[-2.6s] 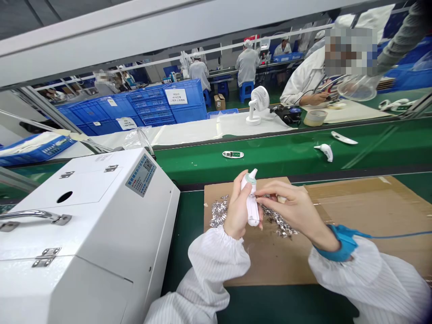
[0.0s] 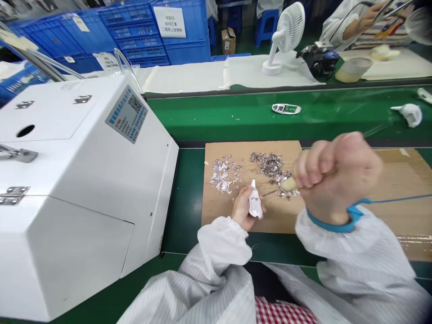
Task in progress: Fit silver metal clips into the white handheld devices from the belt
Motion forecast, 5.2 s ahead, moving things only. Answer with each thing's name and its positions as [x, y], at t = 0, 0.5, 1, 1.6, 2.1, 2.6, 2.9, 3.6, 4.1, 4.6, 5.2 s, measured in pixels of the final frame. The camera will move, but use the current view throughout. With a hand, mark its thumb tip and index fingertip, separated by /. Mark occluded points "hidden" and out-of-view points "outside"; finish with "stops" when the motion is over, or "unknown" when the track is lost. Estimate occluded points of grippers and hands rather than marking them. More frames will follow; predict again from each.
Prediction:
white handheld device: [255, 201] [256, 202] [256, 202] [253, 198] [253, 184] [261, 112] stops
white handheld device: hidden hidden [184, 128] [184, 128] [184, 128] [184, 128] [199, 127] [262, 162] [262, 169] [231, 172] [207, 188]
screwdriver with pale yellow handle: [287, 184] [267, 191] [277, 188] [324, 184] [318, 197] [292, 194] [284, 193] [291, 168] [283, 176] [276, 183] [268, 185]
left hand: [251, 185]/[253, 188] [255, 186]/[253, 189] [251, 188]/[252, 190] [249, 185]/[250, 187] [246, 162]/[249, 162] [213, 114]/[210, 109] [200, 129]/[198, 125] [262, 144]/[262, 147] [261, 148]/[260, 151] [227, 154]/[237, 159] [211, 165]/[215, 170]
right hand: [345, 130]/[330, 174] [288, 156]/[287, 189] [308, 146]/[303, 181] [349, 134]/[348, 170] [330, 153]/[333, 187] [282, 195]/[278, 198] [277, 193]/[276, 195] [265, 166]/[262, 164] [265, 176]/[254, 174] [260, 177]/[247, 173] [240, 192]/[239, 195]

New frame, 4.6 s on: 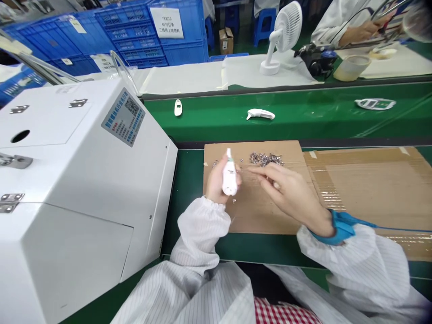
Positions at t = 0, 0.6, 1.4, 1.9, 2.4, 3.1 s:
white handheld device: [229, 175] [201, 193] [230, 196] [241, 201] stops
screwdriver with pale yellow handle: [275, 184] [268, 186] [259, 189] [290, 188] [257, 188] [264, 188]
left hand: [226, 155]/[236, 160] [210, 166]/[214, 171] [236, 169]/[238, 175] [244, 181]/[247, 184] [248, 184]/[248, 187] [248, 184]/[248, 186]
right hand: [259, 178]/[247, 174] [240, 193]/[239, 196] [240, 187]/[239, 190] [339, 129]/[329, 173] [290, 148]/[283, 185] [298, 146]/[290, 180]

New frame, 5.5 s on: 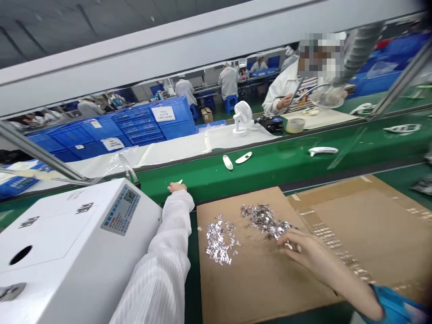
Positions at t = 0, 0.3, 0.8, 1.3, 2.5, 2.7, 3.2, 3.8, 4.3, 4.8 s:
white handheld device: [176, 184] [197, 182] [242, 235] [244, 240] [237, 254] [239, 254] [241, 255] [252, 263] [252, 265] [248, 265]
screwdriver with pale yellow handle: [296, 247] [294, 235] [272, 232] [272, 242] [259, 248] [261, 247] [264, 236] [246, 261] [253, 260] [257, 251]
left hand: [182, 178]/[177, 179] [197, 177]/[199, 175] [240, 210]/[240, 200] [240, 214]/[240, 204] [228, 232]/[230, 225] [230, 233]/[231, 224] [237, 240]/[244, 239] [249, 243]/[249, 242] [247, 246]/[246, 244] [245, 244]/[242, 242]
right hand: [283, 248]/[279, 250] [270, 232]/[267, 231] [249, 233]/[246, 230] [250, 239]/[242, 239] [235, 244]/[238, 249] [238, 245]/[241, 251] [245, 234]/[245, 242] [260, 227]/[265, 259] [267, 220]/[274, 253] [261, 216]/[262, 246]

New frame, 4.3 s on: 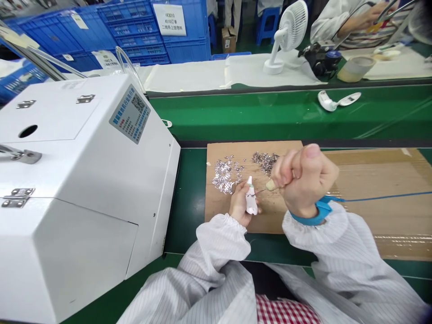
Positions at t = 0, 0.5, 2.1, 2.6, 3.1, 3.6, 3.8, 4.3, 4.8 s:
white handheld device: [251, 197] [247, 197] outside outside stops
white handheld device: [166, 123] [166, 123] [190, 110] [214, 168] [233, 183] [252, 186] [252, 187] [251, 187] [235, 193]
screwdriver with pale yellow handle: [271, 184] [275, 181] hidden hidden hidden [280, 181] [281, 184] hidden hidden
left hand: [250, 184]/[248, 183] [248, 182]/[246, 180] [194, 103]/[193, 106] [215, 161]/[213, 153] [228, 172]/[235, 173] [245, 163]/[243, 161] [246, 163]/[244, 161] [246, 165]/[244, 163] [233, 174]/[235, 179]
right hand: [310, 146]/[297, 183] [293, 148]/[279, 178] [376, 145]/[382, 159] [258, 152]/[259, 155] [257, 147]/[254, 150] [257, 181]/[255, 184] [259, 182]/[256, 185] [260, 188]/[250, 187] [249, 160]/[245, 160]

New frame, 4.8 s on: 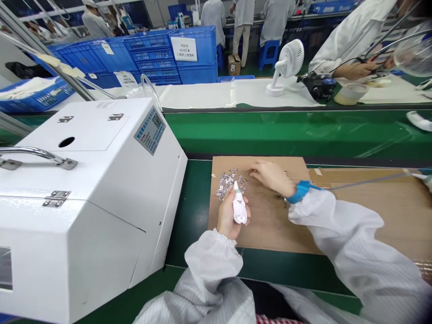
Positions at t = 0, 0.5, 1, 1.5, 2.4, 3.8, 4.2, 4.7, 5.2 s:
white handheld device: [239, 205] [235, 203] [245, 206] [251, 209] [255, 214] [255, 215] [256, 213] [378, 169] [424, 181]
screwdriver with pale yellow handle: hidden hidden hidden [301, 193] [263, 204] [268, 202] [318, 208] hidden hidden
left hand: [236, 187]/[239, 191] [232, 185]/[231, 182] [241, 184]/[239, 181] [247, 195]/[253, 200] [253, 199]/[252, 202] [255, 197]/[253, 200] [250, 196]/[251, 197] [266, 192]/[268, 189] unknown
right hand: [252, 174]/[248, 173] [250, 173]/[251, 176] [245, 198]/[245, 202] [291, 161]/[285, 176] [276, 172]/[275, 204] [283, 166]/[283, 199] [310, 168]/[316, 192] [362, 176]/[383, 187] [394, 190]/[425, 201]

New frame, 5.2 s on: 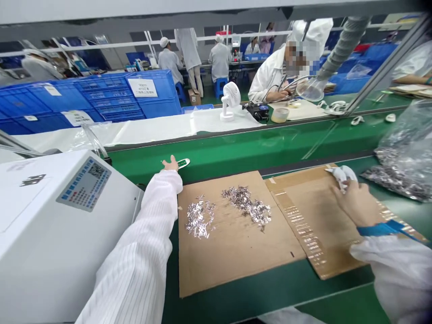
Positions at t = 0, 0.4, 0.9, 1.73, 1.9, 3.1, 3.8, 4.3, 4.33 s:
white handheld device: [180, 164] [187, 166] [188, 214] [222, 234] [220, 235] [217, 239] [223, 240] [231, 241] [231, 241]
screwdriver with pale yellow handle: hidden hidden hidden hidden hidden [238, 220] [240, 218] [223, 236] [222, 236]
right hand: [326, 187]/[346, 192] [273, 195]/[271, 196] [254, 192]/[253, 195] [229, 231]/[225, 232] [231, 237]/[224, 238] [217, 221]/[217, 223] [221, 225]/[219, 216] [235, 200]/[245, 227] [234, 201]/[244, 228]

